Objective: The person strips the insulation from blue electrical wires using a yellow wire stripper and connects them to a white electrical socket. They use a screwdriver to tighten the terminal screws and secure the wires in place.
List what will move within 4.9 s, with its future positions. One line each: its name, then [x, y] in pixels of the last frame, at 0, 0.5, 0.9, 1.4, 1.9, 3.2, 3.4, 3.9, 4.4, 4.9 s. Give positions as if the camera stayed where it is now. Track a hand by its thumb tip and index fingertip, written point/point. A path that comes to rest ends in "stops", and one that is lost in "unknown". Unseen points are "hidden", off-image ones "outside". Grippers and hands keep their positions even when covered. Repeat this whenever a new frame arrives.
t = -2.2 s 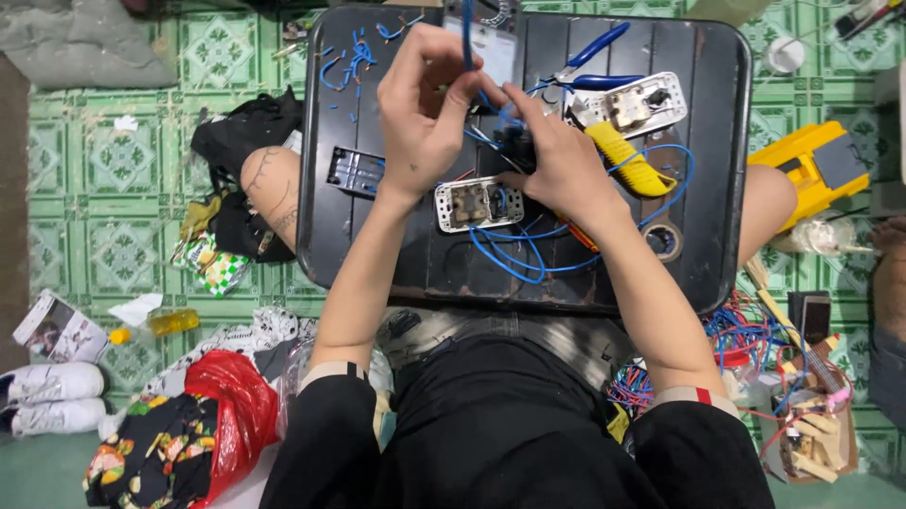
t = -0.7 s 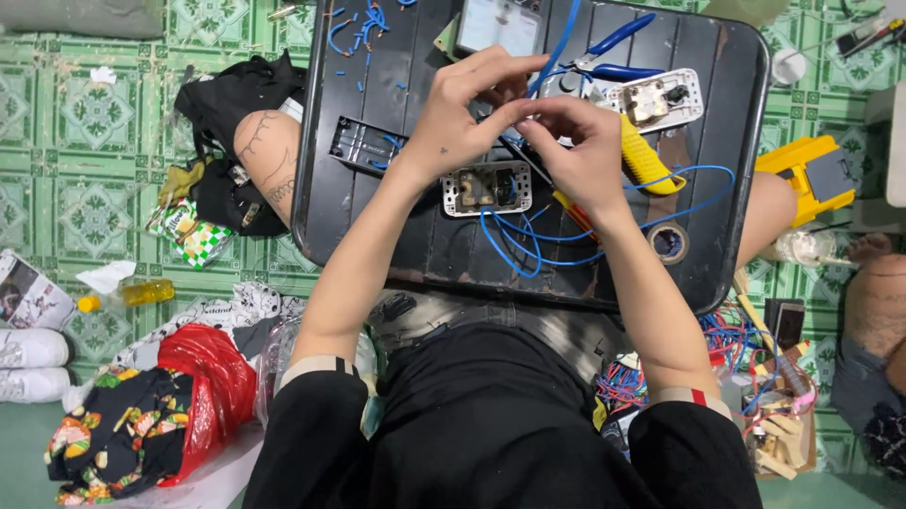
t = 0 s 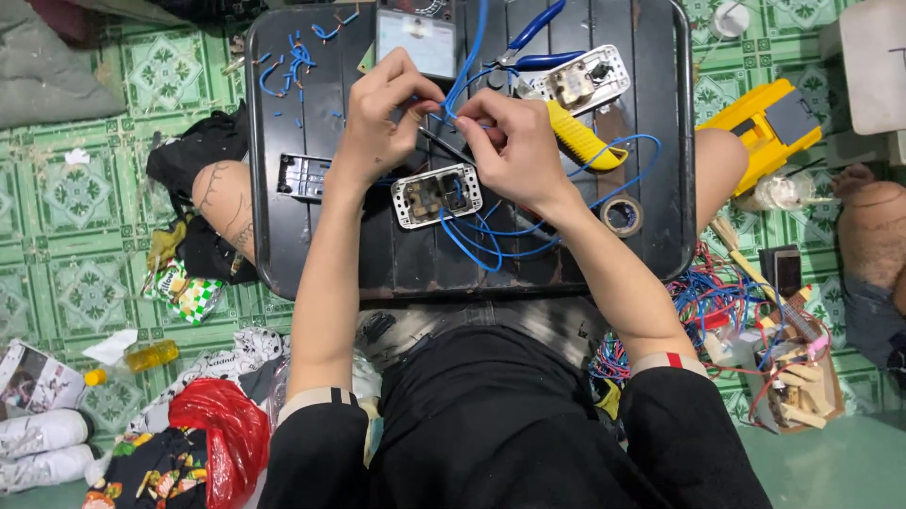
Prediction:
blue electrical wire: [454, 96] [461, 112] [474, 98] [445, 91] [438, 115] [457, 101] [443, 92] [420, 84] [415, 80] [375, 33]
left hand: [433, 90]/[438, 102] [450, 119]/[451, 112] [457, 115]/[454, 118] [402, 84]/[405, 92] [425, 104]/[434, 91] [450, 110]/[445, 120] [415, 82]/[407, 100] [358, 46]/[356, 66] [320, 39]/[320, 57] [345, 60]/[360, 47]
right hand: [456, 120]/[463, 135] [468, 153]/[472, 156] [454, 135]/[460, 147] [467, 122]/[457, 141] [477, 153]/[438, 142] [446, 135]/[445, 146] [454, 128]/[450, 139] [513, 122]/[506, 140] [538, 125]/[540, 137] [538, 84]/[531, 112]

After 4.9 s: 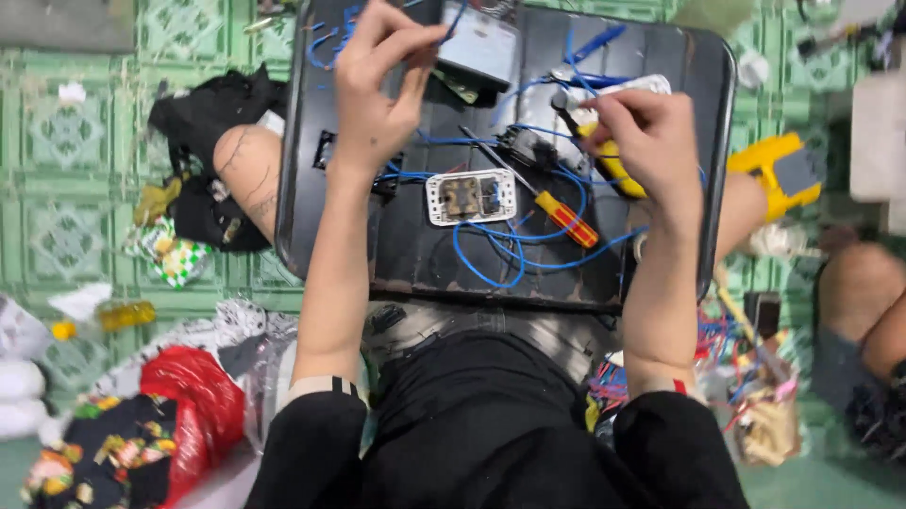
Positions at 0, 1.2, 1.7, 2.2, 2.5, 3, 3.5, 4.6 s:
blue electrical wire: [456, 20] [524, 90] [517, 112] [525, 122] stops
yellow utility knife: [613, 163] [617, 114] [603, 139] [559, 171] [555, 173] [558, 173] [559, 176] [554, 170]
left hand: [427, 43]/[447, 32] [481, 101]/[523, 90] [522, 117]/[518, 109] [523, 118]/[524, 123] [520, 118]/[523, 125] [522, 118]/[523, 122] [523, 115]/[521, 120] [525, 118]/[518, 130]
right hand: [600, 101]/[587, 127] [606, 133]/[629, 98] [615, 124]/[627, 80] [554, 165]/[579, 132] [558, 166]/[565, 110] [560, 167]/[566, 108] [560, 169]/[564, 111] [547, 172]/[546, 112]

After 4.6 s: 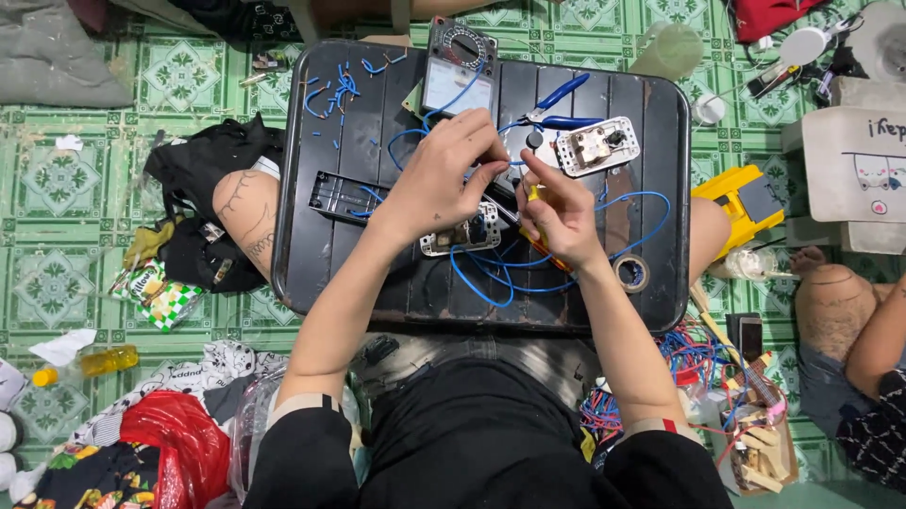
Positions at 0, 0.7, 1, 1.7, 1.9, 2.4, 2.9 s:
left hand: [506, 156]/[500, 167] [514, 159]/[502, 167] [514, 148]/[497, 167] [523, 147]/[510, 160] [522, 146]/[513, 154] [514, 145]/[508, 158] [515, 144]/[504, 155]
right hand: [528, 204]/[524, 151] [526, 195]/[533, 144] [531, 192]/[536, 142] [539, 188]/[541, 137] [538, 190]/[541, 136] stops

